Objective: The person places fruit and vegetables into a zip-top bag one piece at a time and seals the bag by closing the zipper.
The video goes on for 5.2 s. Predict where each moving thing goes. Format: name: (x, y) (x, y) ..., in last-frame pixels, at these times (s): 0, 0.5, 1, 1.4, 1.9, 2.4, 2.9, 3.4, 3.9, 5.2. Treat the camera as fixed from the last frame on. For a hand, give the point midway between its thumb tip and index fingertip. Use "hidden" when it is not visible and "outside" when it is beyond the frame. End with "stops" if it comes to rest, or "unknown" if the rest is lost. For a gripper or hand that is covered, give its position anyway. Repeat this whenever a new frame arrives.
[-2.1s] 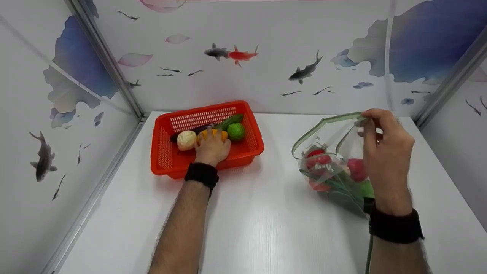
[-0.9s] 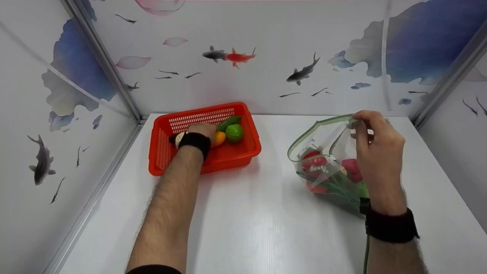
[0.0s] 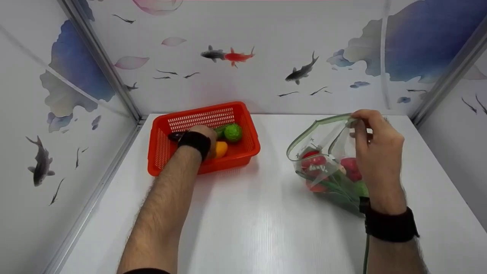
yellow mango: (218, 150) (221, 150) (221, 161) (246, 142) (275, 129) (304, 136) (317, 144) (319, 146) (354, 179) (354, 179)
round bumpy green fruit: (233, 132) (233, 132) (233, 132) (233, 132) (233, 132) (233, 132) (233, 132) (233, 132) (233, 132) (240, 141)
left hand: (214, 152) (224, 155) (230, 163) (249, 146) (280, 132) (309, 137) (324, 148) (320, 145) (313, 143) (247, 143)

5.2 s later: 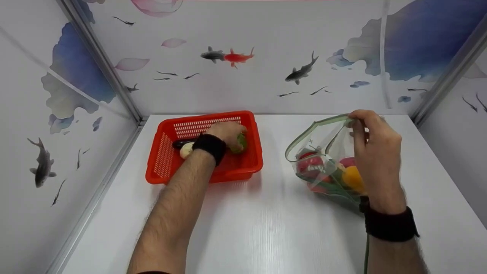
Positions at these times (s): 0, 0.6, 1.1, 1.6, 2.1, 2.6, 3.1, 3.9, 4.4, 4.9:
round bumpy green fruit: (240, 141) (241, 144) (241, 144) (247, 133) (262, 127) (280, 130) (302, 137) (318, 143) (321, 144) (323, 142)
left hand: (247, 143) (245, 150) (249, 151) (254, 135) (271, 129) (289, 132) (311, 143) (321, 146) stops

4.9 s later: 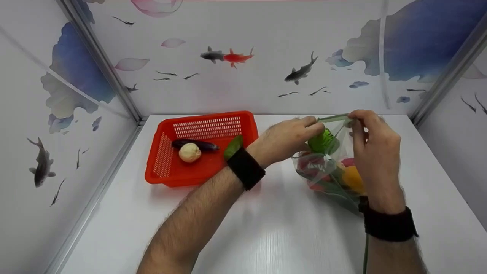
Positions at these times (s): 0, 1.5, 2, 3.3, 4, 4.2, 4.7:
round bumpy green fruit: (322, 142) (350, 159) stops
round cream-white vegetable: (189, 153) (189, 153) hidden (205, 146) (242, 133) (250, 130) (266, 123)
left hand: (319, 143) (256, 133) (218, 146) (212, 148) (249, 133) (255, 131) (271, 124)

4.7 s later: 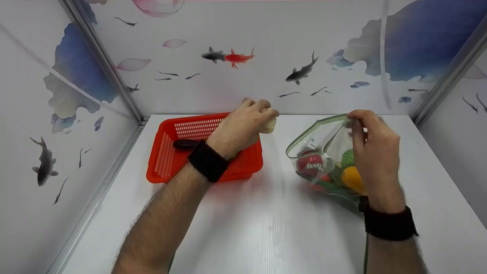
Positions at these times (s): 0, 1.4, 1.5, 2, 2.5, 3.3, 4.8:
round cream-white vegetable: (266, 123) (323, 142) (323, 142) (322, 145) (321, 147) (320, 153) (320, 153)
left hand: (271, 124) (330, 147) (330, 147) (326, 150) (326, 154) (278, 136) (247, 156)

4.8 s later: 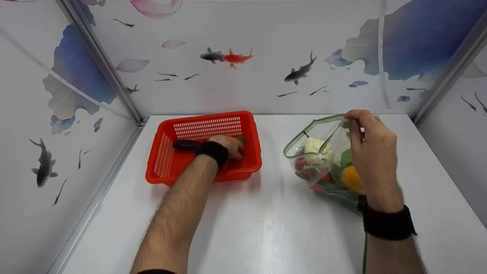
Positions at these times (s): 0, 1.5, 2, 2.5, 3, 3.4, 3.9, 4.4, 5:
long green pepper: (239, 142) (246, 120) (266, 123) (286, 133) (301, 138) (318, 141) (327, 139) (328, 138) (339, 147)
left hand: (246, 156) (247, 125) (262, 124) (280, 132) (294, 139) (310, 143) (320, 142) (316, 131) (319, 134)

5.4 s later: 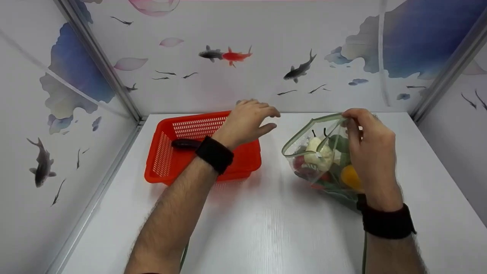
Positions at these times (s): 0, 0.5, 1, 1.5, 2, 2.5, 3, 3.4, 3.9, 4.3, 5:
dark purple eggplant: (190, 144) (190, 144) (207, 147) (205, 149) (211, 151) (215, 131) (230, 124) (246, 123) (271, 122) (293, 126) (318, 132)
left hand: (280, 123) (232, 137) (212, 147) (205, 152) (213, 155) (222, 137) (223, 121) (237, 118) (259, 118) (278, 124) (301, 133)

